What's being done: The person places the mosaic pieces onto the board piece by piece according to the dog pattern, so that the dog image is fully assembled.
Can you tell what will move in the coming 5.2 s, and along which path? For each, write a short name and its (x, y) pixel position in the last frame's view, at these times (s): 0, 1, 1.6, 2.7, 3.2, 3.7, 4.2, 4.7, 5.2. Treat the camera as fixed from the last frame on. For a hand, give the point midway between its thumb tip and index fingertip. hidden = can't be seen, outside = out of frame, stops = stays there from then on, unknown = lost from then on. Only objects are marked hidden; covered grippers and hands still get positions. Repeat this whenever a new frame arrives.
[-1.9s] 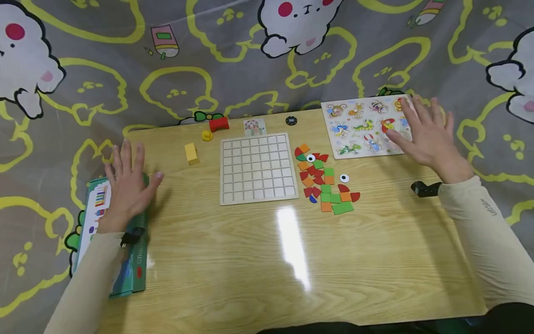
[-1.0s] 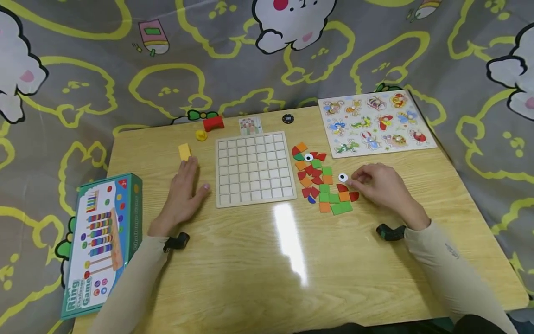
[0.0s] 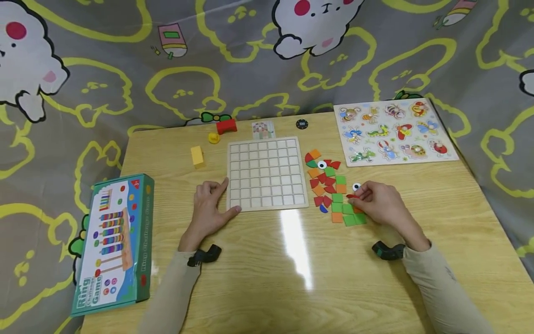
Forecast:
red quarter-circle mosaic piece: (352, 197) (274, 139) (245, 146) stops
orange square mosaic piece: (314, 173) (314, 173) (314, 173) (314, 173) (314, 173) (314, 173) (313, 173) (300, 143) (260, 139)
right hand: (361, 199) (283, 138) (251, 146) (266, 141) (333, 158) (322, 172) (321, 173) (305, 142) (268, 140)

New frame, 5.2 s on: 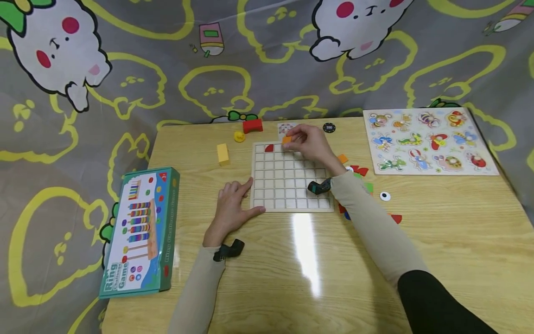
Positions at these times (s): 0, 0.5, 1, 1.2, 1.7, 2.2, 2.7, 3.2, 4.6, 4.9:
orange square mosaic piece: (287, 140) (279, 146) stops
red quarter-circle mosaic piece: (334, 161) (334, 161) (334, 161) (334, 161) (334, 161) (335, 160) (335, 147) (324, 140) (290, 144) (288, 146)
right hand: (294, 142) (285, 147) (287, 147) (301, 143) (339, 160) (342, 161) (339, 151) (329, 136) (295, 143) (294, 146)

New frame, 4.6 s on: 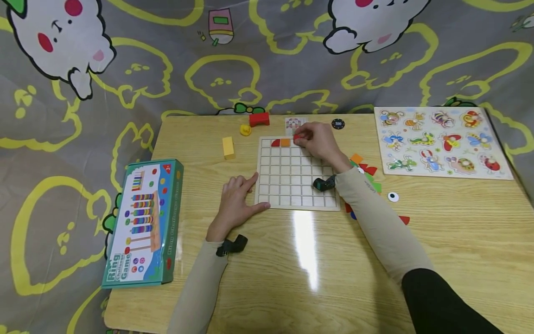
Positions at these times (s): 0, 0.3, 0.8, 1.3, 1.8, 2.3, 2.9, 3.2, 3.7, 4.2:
red quarter-circle mosaic piece: (370, 171) (370, 171) (370, 171) (370, 171) (370, 171) (370, 171) (372, 172) (359, 156) (291, 146) (267, 151)
right hand: (303, 139) (301, 142) (301, 143) (330, 139) (376, 169) (380, 175) (382, 174) (364, 158) (298, 147) (275, 150)

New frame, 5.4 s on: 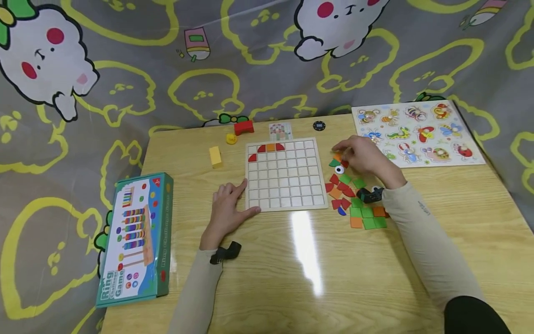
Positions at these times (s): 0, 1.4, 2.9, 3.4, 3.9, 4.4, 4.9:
green square mosaic piece: (345, 178) (344, 178) (252, 165) stops
red quarter-circle mosaic piece: (329, 187) (329, 187) (329, 187) (329, 187) (329, 187) (331, 186) (290, 160)
right hand: (346, 153) (355, 179) (260, 164) (310, 171) (339, 187) (339, 187) (296, 160)

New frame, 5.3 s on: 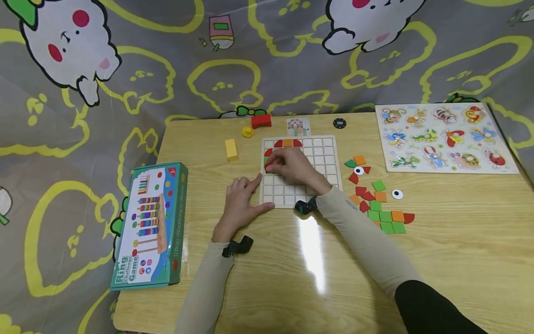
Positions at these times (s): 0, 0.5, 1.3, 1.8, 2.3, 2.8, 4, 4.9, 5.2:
round white eye piece: (359, 170) (359, 170) (359, 170) (360, 170) (358, 169) (359, 172) (290, 147) (280, 151) (278, 152)
right hand: (276, 167) (277, 169) (336, 159) (367, 173) (366, 171) (366, 171) (298, 145) (287, 152) (287, 153)

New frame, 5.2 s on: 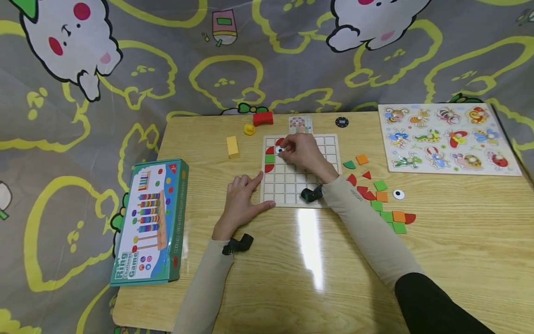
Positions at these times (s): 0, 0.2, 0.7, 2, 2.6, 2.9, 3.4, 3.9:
round white eye piece: (399, 194) (399, 194) (399, 194) (395, 187) (325, 143) (309, 145) (301, 150) (300, 150)
right hand: (289, 152) (297, 149) (379, 171) (400, 186) (333, 143) (316, 146) (309, 151) (308, 151)

